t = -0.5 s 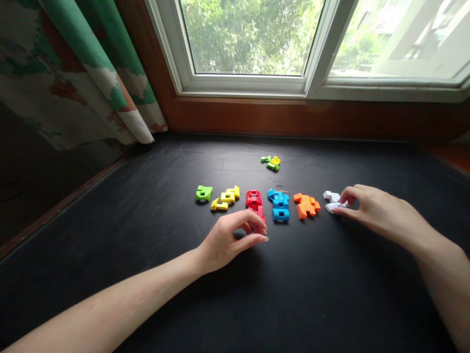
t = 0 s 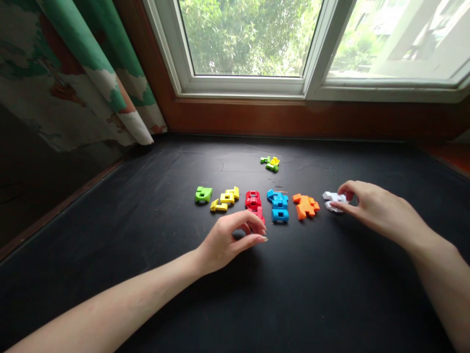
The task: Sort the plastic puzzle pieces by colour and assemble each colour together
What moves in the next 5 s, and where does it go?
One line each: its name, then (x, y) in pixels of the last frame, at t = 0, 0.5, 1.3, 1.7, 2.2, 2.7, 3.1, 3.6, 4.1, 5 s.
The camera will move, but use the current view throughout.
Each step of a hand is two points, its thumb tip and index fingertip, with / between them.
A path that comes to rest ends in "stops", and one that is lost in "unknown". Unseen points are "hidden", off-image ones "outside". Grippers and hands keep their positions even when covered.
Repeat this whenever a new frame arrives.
green T-shaped puzzle piece: (265, 160) (265, 160) (268, 157) (268, 158) (268, 220) (273, 225) (272, 241) (270, 235) (268, 233) (269, 239)
left hand: (266, 239)/(263, 234) (267, 233)/(275, 228) (263, 160)/(263, 158) (261, 167)/(260, 163) (259, 231)/(259, 232) (261, 237)/(260, 223) (264, 242)/(271, 238) (263, 240)/(268, 236) (262, 239)/(269, 223) (269, 244)/(262, 238)
right hand: (330, 201)/(341, 199) (304, 206)/(302, 208) (308, 206)/(303, 205) (305, 208)/(301, 206) (272, 227)/(266, 222) (278, 225)/(272, 227) (271, 236)/(269, 237) (274, 241)/(275, 242) (277, 237)/(275, 235) (276, 237)/(273, 240)

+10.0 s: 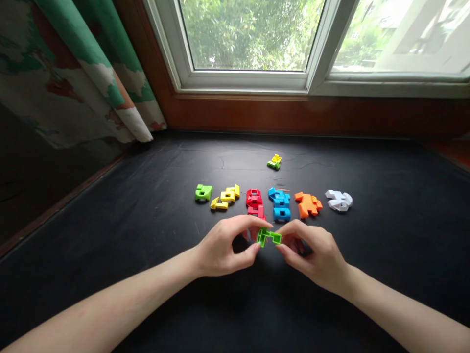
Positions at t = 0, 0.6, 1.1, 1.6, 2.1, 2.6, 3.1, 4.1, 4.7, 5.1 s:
left hand: (257, 245)/(270, 229) (256, 246)/(269, 227) (257, 244)/(270, 224) (260, 245)/(269, 234) (263, 245)/(268, 237) (267, 251)/(267, 243) (267, 252)/(269, 233) (265, 250)/(270, 232) (265, 245)/(267, 237) (265, 248)/(263, 234)

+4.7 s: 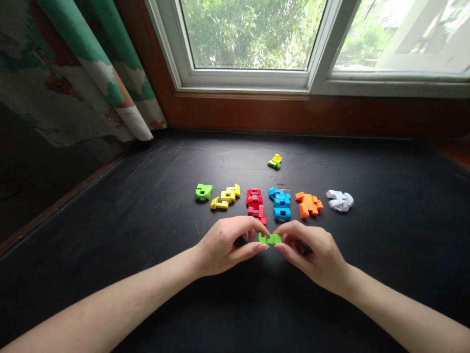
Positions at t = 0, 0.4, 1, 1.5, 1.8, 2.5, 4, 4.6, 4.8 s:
green T-shaped puzzle piece: (269, 238) (269, 237) (269, 236) (271, 233) (270, 236) (270, 236) (196, 194) stops
left hand: (266, 245)/(267, 237) (266, 248)/(264, 234) (265, 250)/(263, 233) (264, 242)/(267, 227) (262, 236)/(264, 233) (263, 247)/(266, 232) (196, 200)/(196, 193) (196, 205)/(194, 196) (199, 204)/(196, 191)

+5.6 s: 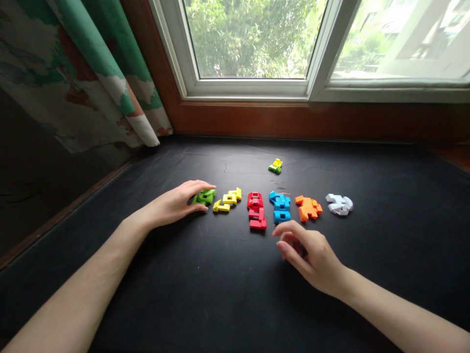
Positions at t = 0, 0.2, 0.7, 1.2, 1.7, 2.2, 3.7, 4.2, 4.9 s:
long green notched puzzle piece: (275, 169) (275, 169) (275, 169) (274, 169) (277, 179) (266, 235) (273, 233) stops
left hand: (211, 207)/(215, 190) (214, 204)/(217, 184) (271, 174)/(276, 167) (273, 174)/(277, 170) (278, 182)/(274, 181) (270, 243)/(265, 238) (266, 236)/(268, 233) (264, 235)/(267, 227) (264, 233)/(266, 229)
right hand: (279, 242)/(276, 240) (279, 242)/(277, 241) (281, 239)/(287, 255) (283, 241)/(291, 257) (285, 236)/(286, 244) (275, 245)/(278, 243) (278, 240)/(277, 236) stops

